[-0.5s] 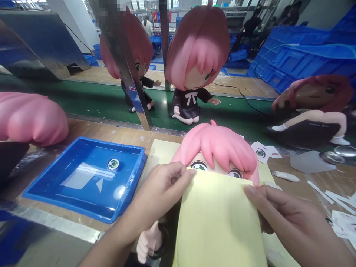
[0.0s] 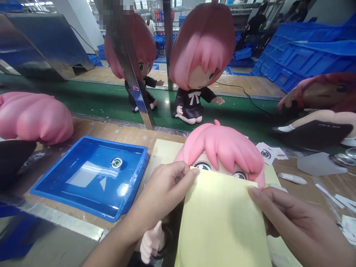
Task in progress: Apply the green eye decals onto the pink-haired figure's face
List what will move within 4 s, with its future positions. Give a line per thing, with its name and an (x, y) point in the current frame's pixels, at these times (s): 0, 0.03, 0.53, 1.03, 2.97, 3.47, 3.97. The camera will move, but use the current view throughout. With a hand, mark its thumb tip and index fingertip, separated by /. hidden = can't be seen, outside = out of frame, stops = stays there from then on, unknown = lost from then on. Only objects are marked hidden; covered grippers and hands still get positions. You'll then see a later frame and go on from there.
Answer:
folded yellow paper sheet: (222, 221) (223, 221) (223, 221) (221, 221) outside outside hidden
white wiping cloth: hidden hidden hidden hidden (287, 202) (322, 259) hidden

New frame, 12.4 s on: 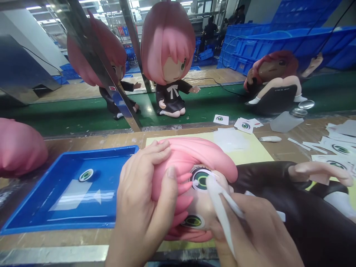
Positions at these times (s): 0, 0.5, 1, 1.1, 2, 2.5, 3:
pink-haired figure in black dress: (236, 189) (233, 178) (228, 198) (231, 190) (228, 202) (221, 180) (228, 197)
white wiping cloth: (220, 202) (210, 183) (247, 209) (222, 195) (214, 187) (210, 183) (218, 207)
left hand: (168, 171)/(173, 154) (170, 175)/(173, 154) (171, 173)/(172, 155) (171, 172)/(172, 154) (173, 173)/(173, 156) stops
right hand: (211, 215)/(208, 189) (203, 190)/(207, 177) (230, 215)/(223, 193) (213, 216)/(211, 187) unknown

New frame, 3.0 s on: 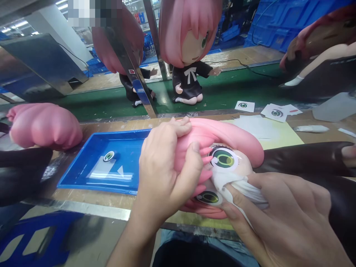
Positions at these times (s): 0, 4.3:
pink-haired figure in black dress: (253, 169) (229, 170)
white wiping cloth: (236, 185) (275, 209)
left hand: (193, 145)/(195, 131) (229, 177)/(228, 188)

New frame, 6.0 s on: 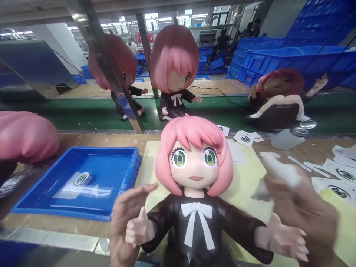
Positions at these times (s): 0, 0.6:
pink-haired figure in black dress: (195, 199) (187, 179)
white wiping cloth: (278, 172) (220, 142)
left hand: (126, 245)/(144, 201) (143, 175)/(137, 191)
right hand: (259, 180)/(257, 190) (217, 154)/(215, 152)

